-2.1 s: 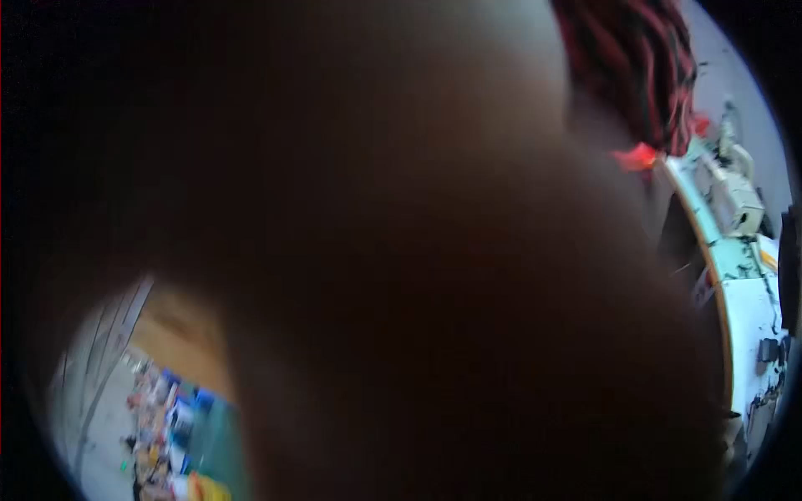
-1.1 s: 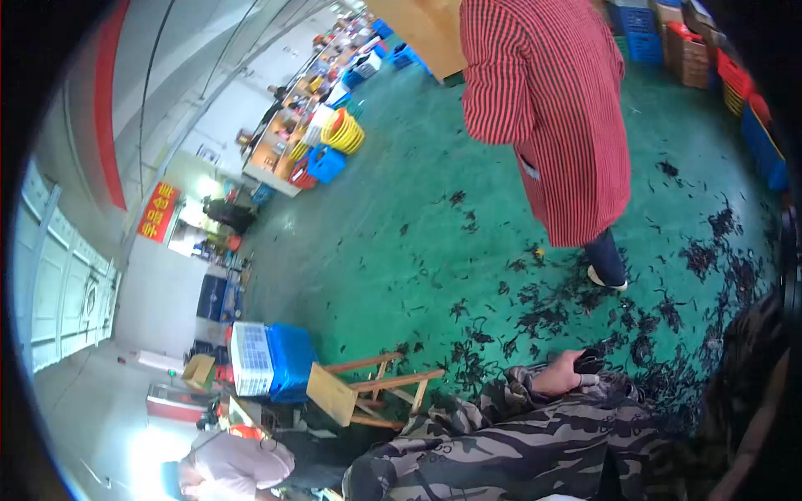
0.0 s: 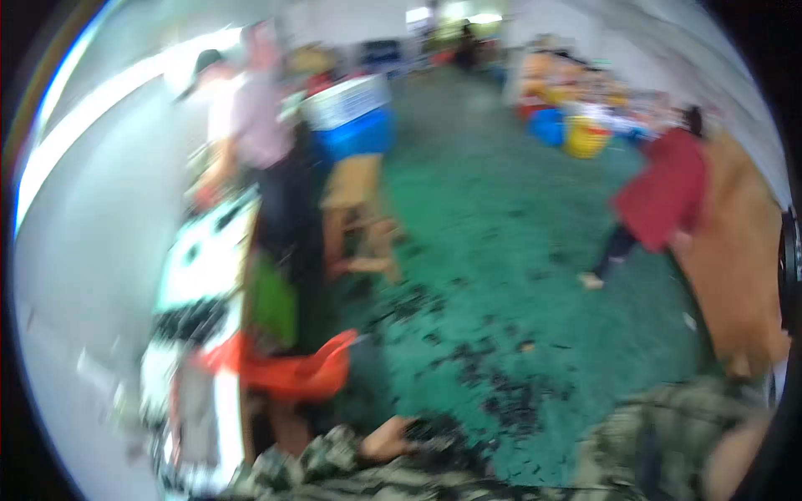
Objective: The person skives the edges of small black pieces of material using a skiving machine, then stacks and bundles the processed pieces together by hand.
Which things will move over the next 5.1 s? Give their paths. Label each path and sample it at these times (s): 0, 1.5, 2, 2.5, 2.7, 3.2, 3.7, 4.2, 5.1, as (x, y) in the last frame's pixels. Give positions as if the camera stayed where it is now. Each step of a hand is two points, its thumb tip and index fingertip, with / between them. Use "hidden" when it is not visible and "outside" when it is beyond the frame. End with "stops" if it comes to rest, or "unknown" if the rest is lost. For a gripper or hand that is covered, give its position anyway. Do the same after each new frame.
stack of small black material pieces: (432, 435) (143, 396) (152, 385) (165, 435) (169, 453) (159, 440) (161, 434) (160, 437) (155, 445)
left hand: (427, 449)/(430, 432) (143, 388)/(140, 390) (152, 384)/(139, 385) (175, 440)/(168, 436) (178, 460)/(170, 455) (149, 444)/(161, 436) (162, 434)/(164, 428) (147, 438)/(157, 434) (146, 438)/(157, 442)
right hand: (713, 366)/(766, 353) (150, 396)/(147, 391) (163, 386)/(153, 380) (161, 439)/(158, 431) (166, 456)/(159, 446) (156, 440)/(156, 435) (159, 432)/(161, 427) (163, 435)/(164, 431) (157, 422)/(157, 419)

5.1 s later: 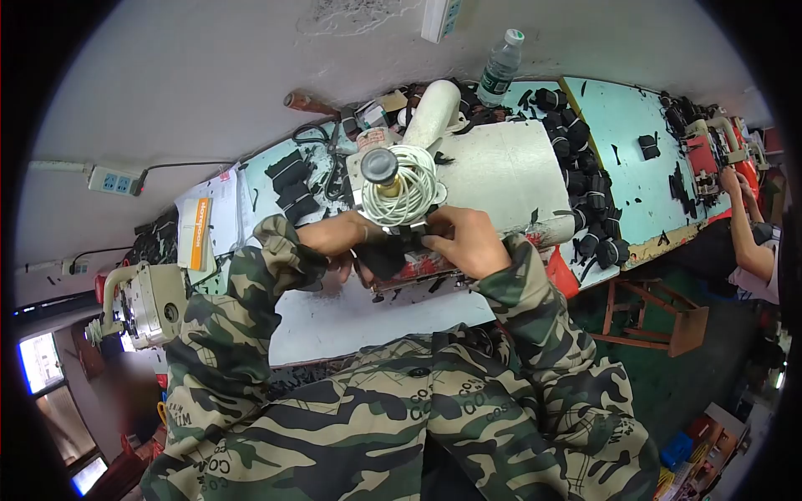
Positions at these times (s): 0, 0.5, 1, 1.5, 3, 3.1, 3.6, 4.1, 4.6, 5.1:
stack of small black material pieces: (381, 257) (408, 305) (364, 264) (378, 257) (400, 254) (398, 245) (379, 258) (387, 250) (409, 253) (405, 250)
single black material piece: (416, 235) (479, 195) stops
left hand: (383, 229)/(388, 248) (403, 291)/(410, 302) (355, 244)/(367, 260) (367, 239)/(377, 258) (380, 239)/(392, 246) (369, 228)/(376, 242) (361, 246)/(372, 256) (364, 235)/(375, 244) (382, 240)/(393, 248) (374, 236)/(381, 252)
right hand: (433, 238)/(434, 226) (424, 297)/(423, 295) (433, 256)/(438, 247) (435, 246)/(438, 233) (441, 245)/(436, 233) (447, 235)/(444, 218) (458, 248)/(453, 241) (452, 242)/(447, 232) (442, 241)/(439, 227) (441, 235)/(438, 223)

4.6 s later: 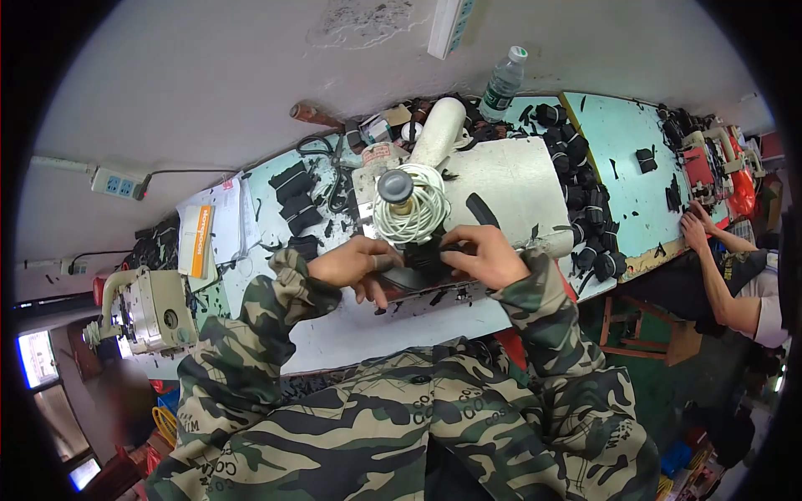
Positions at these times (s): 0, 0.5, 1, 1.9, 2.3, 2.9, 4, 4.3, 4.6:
stack of small black material pieces: (415, 268) (411, 265) (408, 267) (459, 251) (518, 214) (510, 209) (505, 213) (504, 214) (494, 214)
left hand: (388, 255)/(399, 263) (381, 251)/(388, 267) (375, 254)/(382, 263) (417, 291)/(418, 288) (482, 275)/(497, 247) (499, 223)/(513, 192) (486, 193)/(467, 161) (508, 212)/(497, 172) (509, 212)/(507, 210)
right hand: (448, 257)/(444, 243) (447, 252)/(444, 239) (456, 253)/(453, 238) (480, 246)/(478, 221) (528, 232)/(532, 216) (524, 240)/(528, 226) (510, 219)/(516, 213) (515, 222)/(521, 215) (498, 248)/(510, 227)

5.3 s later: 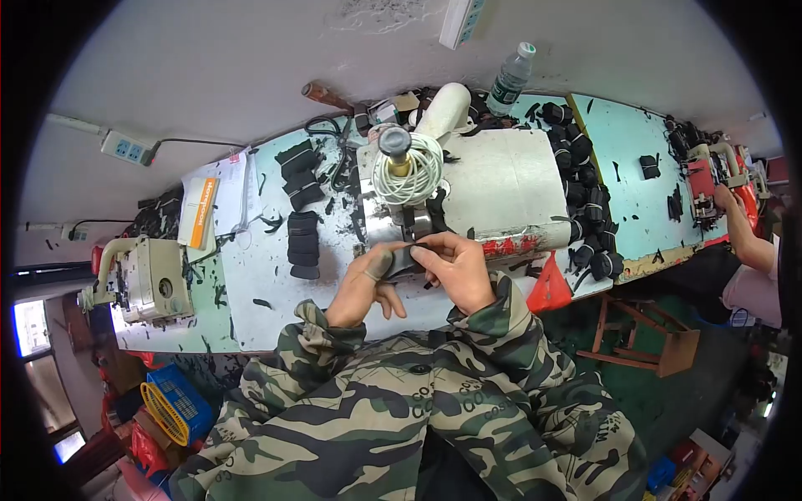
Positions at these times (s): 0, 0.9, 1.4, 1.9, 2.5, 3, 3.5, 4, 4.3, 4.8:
stack of small black material pieces: (401, 261) (374, 253) (397, 317) (403, 290) (371, 252) (382, 247) (381, 245) (394, 243) (385, 242) (399, 246)
single black material piece: hidden (411, 232) (467, 189) (478, 199) stops
left hand: (384, 250)/(406, 248) (362, 232)/(373, 253) (407, 308)/(401, 324) (391, 269)/(401, 288) (360, 231)/(368, 246) (368, 231)/(383, 245) (368, 226)/(380, 241) (378, 226)/(389, 238) (368, 223)/(378, 235) (380, 229)/(390, 238)
right hand: (415, 253)/(416, 249) (421, 237)/(426, 232) (476, 207)/(483, 196) (418, 262)/(419, 259) (441, 239)/(445, 233) (440, 239)/(440, 228) (440, 242)/(440, 231) (442, 244)/(439, 232) (447, 244)/(445, 228) (443, 248)/(441, 236)

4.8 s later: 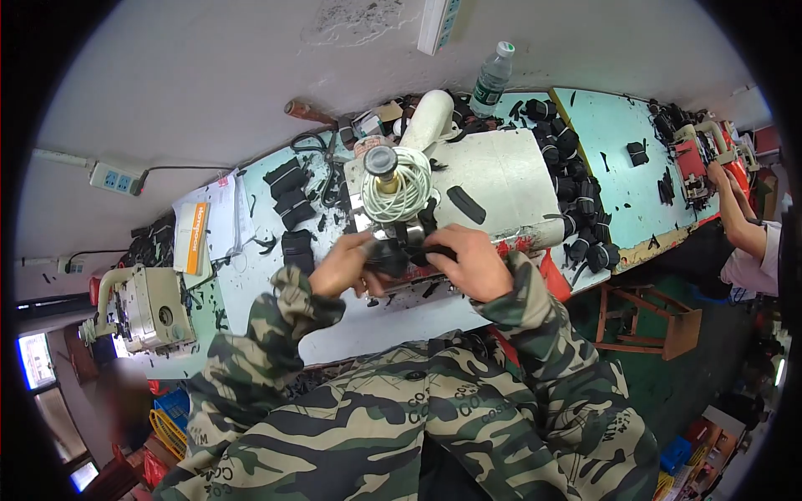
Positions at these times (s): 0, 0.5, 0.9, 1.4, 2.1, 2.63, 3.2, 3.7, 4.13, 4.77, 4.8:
stack of small black material pieces: (390, 258) (401, 261) (404, 262) (384, 260) (432, 248) (447, 225) (435, 239) (462, 212) (476, 214) stops
left hand: (370, 243)/(380, 251) (380, 243)/(391, 253) (388, 247)/(397, 251) (365, 243)/(376, 250) (363, 241)/(373, 250) (370, 247)/(381, 253) (374, 243)/(384, 253) (375, 261)/(384, 262) (372, 251)/(381, 261) (466, 247)/(456, 202) (469, 242)/(457, 195)
right hand: (434, 256)/(431, 244) (426, 255)/(426, 240) (426, 256)/(425, 239) (445, 254)/(442, 238) (442, 254)/(441, 237) (460, 235)/(462, 215) (443, 250)/(440, 229) (469, 235)/(476, 214) (434, 251)/(440, 232) (492, 237)/(491, 223) (493, 236)/(492, 222)

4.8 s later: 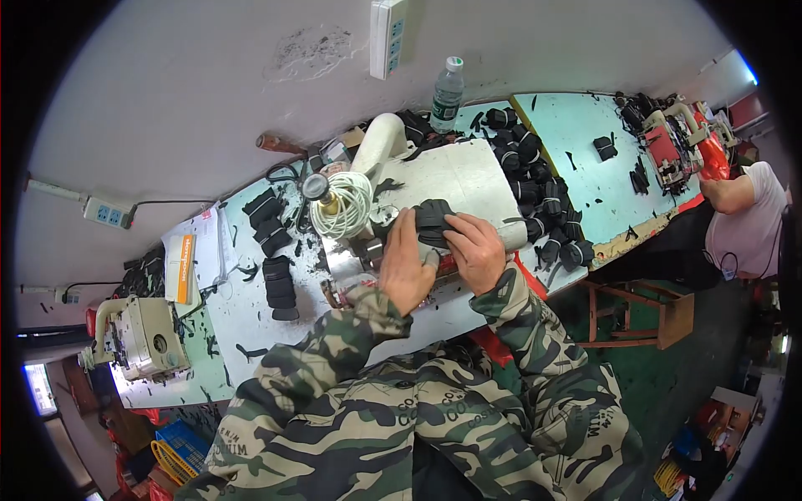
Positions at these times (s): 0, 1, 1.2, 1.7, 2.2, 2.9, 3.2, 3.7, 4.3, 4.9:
stack of small black material pieces: (434, 222) (439, 223) (439, 223) (439, 223) (445, 224) (450, 204) stops
left hand: (427, 253)/(410, 210) (340, 204)/(333, 187) (339, 191)/(331, 181) (334, 202)/(338, 197) (429, 257)/(409, 226) (433, 206)/(431, 194) (434, 228)/(438, 234) (357, 319)/(357, 318) (332, 297)/(337, 300) (312, 234)/(323, 242)
right hand: (451, 245)/(448, 232) (365, 289)/(344, 260) (366, 290)/(343, 260) (366, 292)/(350, 267) (468, 229)/(466, 210) (461, 227)/(464, 203) (461, 223)/(467, 201) (453, 294)/(457, 294) (420, 301)/(429, 297) (425, 296)/(428, 298)

